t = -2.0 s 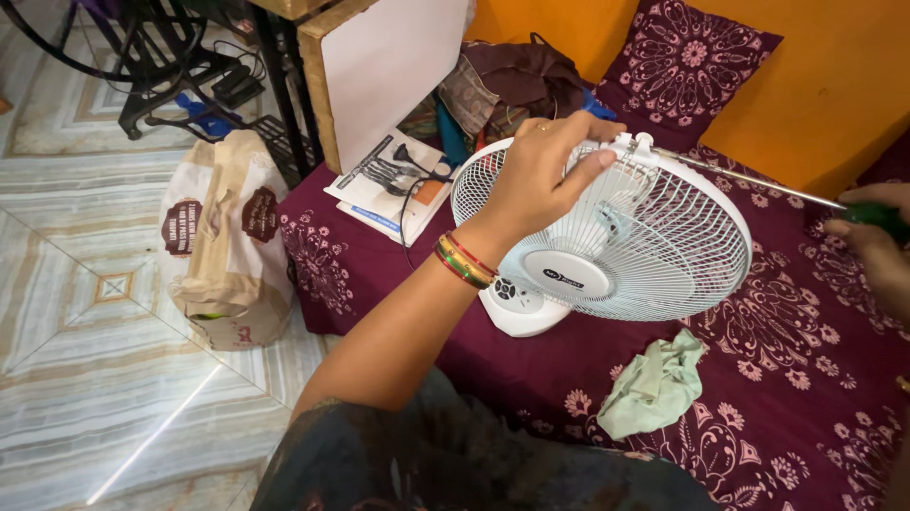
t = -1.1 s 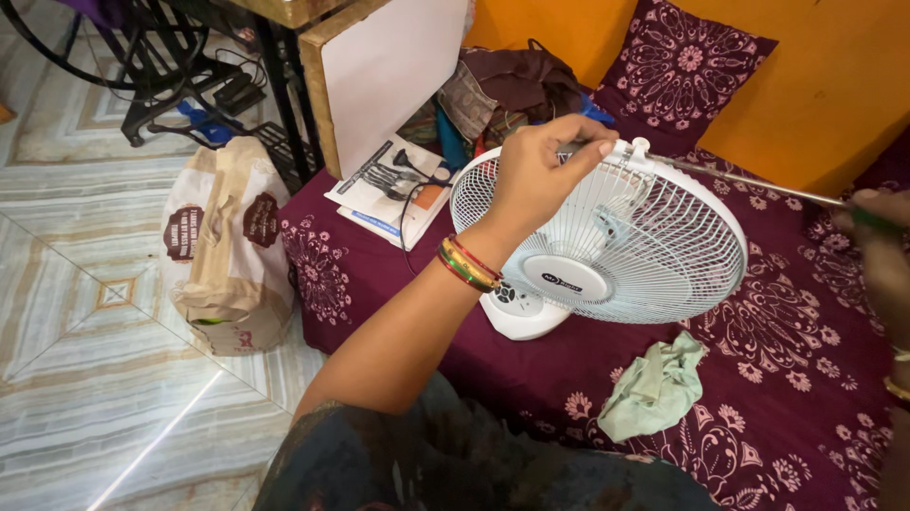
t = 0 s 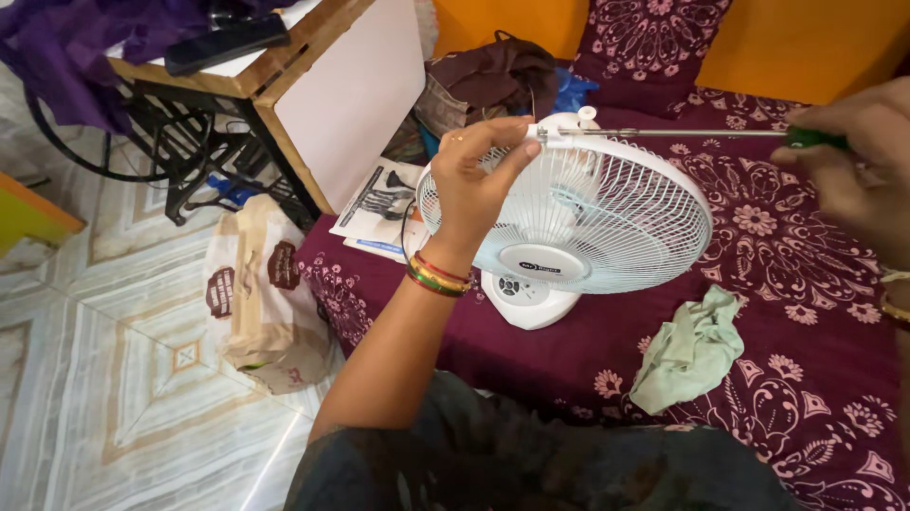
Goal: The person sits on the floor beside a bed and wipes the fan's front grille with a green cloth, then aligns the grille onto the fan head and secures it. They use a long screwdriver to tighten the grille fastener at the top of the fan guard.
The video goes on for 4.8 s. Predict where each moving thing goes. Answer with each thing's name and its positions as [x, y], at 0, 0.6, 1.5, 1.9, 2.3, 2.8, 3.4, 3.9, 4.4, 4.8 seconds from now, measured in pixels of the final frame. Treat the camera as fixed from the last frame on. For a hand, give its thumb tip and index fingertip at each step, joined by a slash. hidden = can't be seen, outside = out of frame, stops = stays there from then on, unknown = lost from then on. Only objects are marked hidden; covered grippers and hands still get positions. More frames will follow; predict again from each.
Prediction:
long screwdriver with green handle: [718, 133] [708, 136] [709, 138] [714, 147] [713, 124] [726, 120] [746, 130] [755, 130] [764, 126] [764, 129]
left hand: [538, 148]/[523, 140] [533, 147]/[520, 139] [537, 143]/[525, 134] [535, 143]/[524, 134] [538, 140]/[524, 129] [546, 146]/[537, 119] [538, 149]/[529, 134] [537, 139]/[529, 131] [542, 147]/[534, 139] [541, 144]/[538, 133]
right hand: [774, 145]/[796, 124] [766, 156]/[788, 133] [777, 163]/[783, 138] [771, 174]/[774, 139] [795, 129]/[791, 130] [793, 138]/[789, 128] [809, 141]/[802, 131] [814, 136]/[805, 131] [824, 130]/[812, 133] [828, 147]/[817, 157]

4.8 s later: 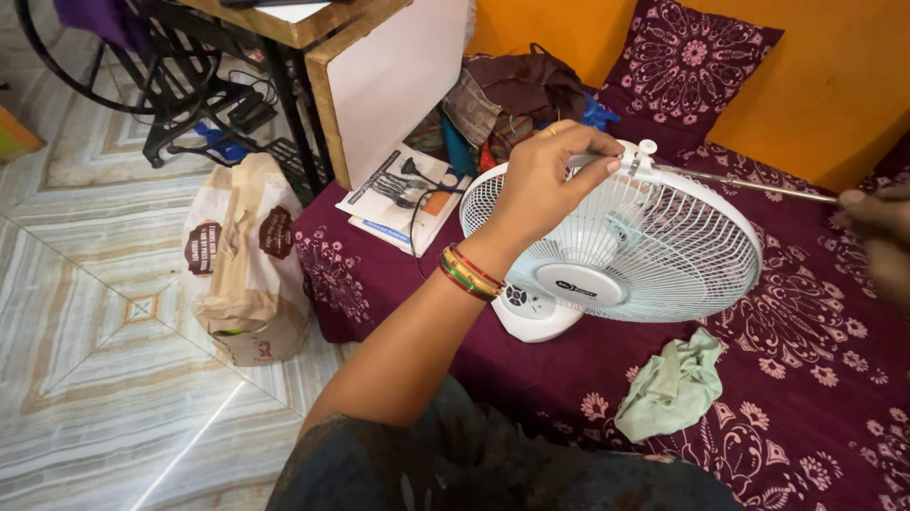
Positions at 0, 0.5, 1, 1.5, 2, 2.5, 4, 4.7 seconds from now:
long screwdriver with green handle: [785, 192] [784, 199] [778, 201] [783, 212] [784, 203] [774, 221] [771, 203] [776, 201]
left hand: [615, 162]/[613, 151] [615, 167]/[612, 158] [616, 162]/[618, 151] [622, 173]/[623, 155] [634, 177]/[638, 151] [635, 176]/[636, 153] [634, 241]/[643, 143] [635, 243]/[642, 143]
right hand: [841, 219]/[826, 227] [847, 228]/[849, 227] [836, 227]/[829, 224] [823, 237]/[827, 220] [852, 227]/[856, 219] [825, 257]/[824, 237] [804, 244]/[804, 222] [816, 237]/[826, 213]

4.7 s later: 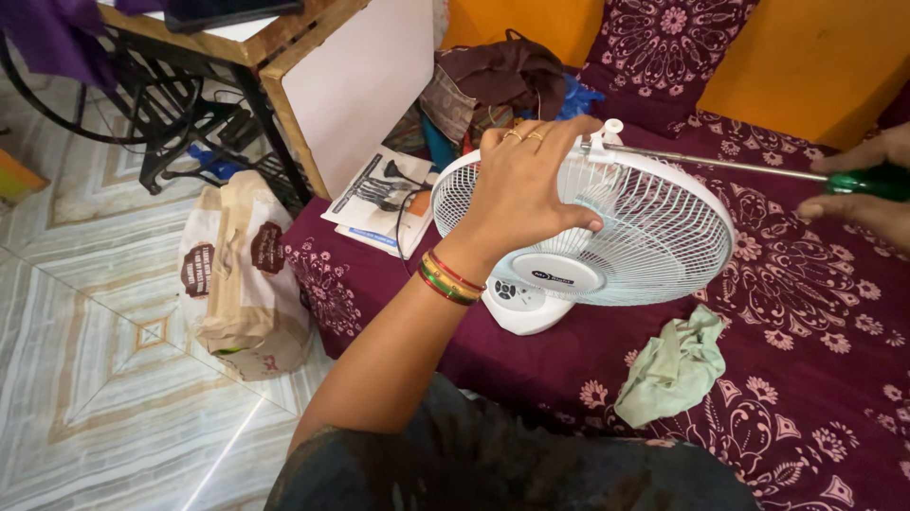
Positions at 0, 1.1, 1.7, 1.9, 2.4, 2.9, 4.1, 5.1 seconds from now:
long screwdriver with green handle: [761, 169] [759, 176] [761, 177] [763, 166] [761, 167] [764, 168] [791, 165] [776, 190]
left hand: [602, 231]/[595, 128] [603, 230]/[594, 130] [603, 231]/[598, 131] [605, 231]/[596, 129] [602, 230]/[595, 128] [607, 233]/[602, 131] [620, 232]/[587, 137] [625, 232]/[591, 142]
right hand: [805, 203]/[814, 176] [801, 174]/[806, 192] [830, 184]/[843, 206] [812, 179]/[823, 199] [781, 197]/[807, 187] [801, 176]/[814, 196] [801, 198]/[820, 191] [814, 211]/[814, 209]

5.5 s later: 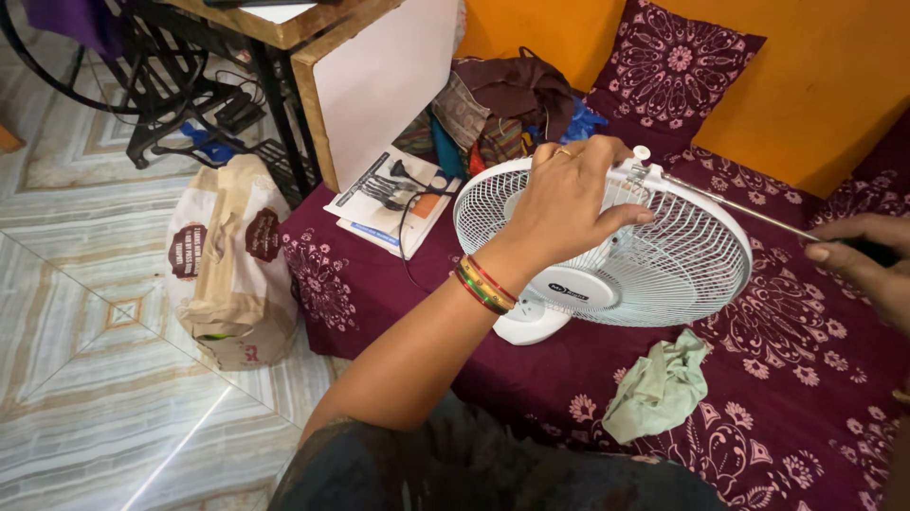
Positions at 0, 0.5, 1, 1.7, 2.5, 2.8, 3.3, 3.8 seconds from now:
long screwdriver with green handle: [779, 224] [770, 223] [774, 224] [845, 202] [672, 130] [653, 138] [672, 122] [665, 125]
left hand: [655, 221]/[622, 152] [658, 243]/[642, 151] [657, 242]/[675, 158] [659, 238]/[669, 160] [661, 237]/[644, 132] [629, 184]/[635, 124] [632, 184]/[646, 124] [617, 172]/[613, 154]
right hand: [809, 248]/[814, 243] [799, 245]/[805, 244] [797, 241]/[803, 240] [784, 243]/[792, 249] [655, 189]/[655, 158] [646, 194]/[640, 148] [663, 191]/[655, 160] [659, 197]/[638, 168]

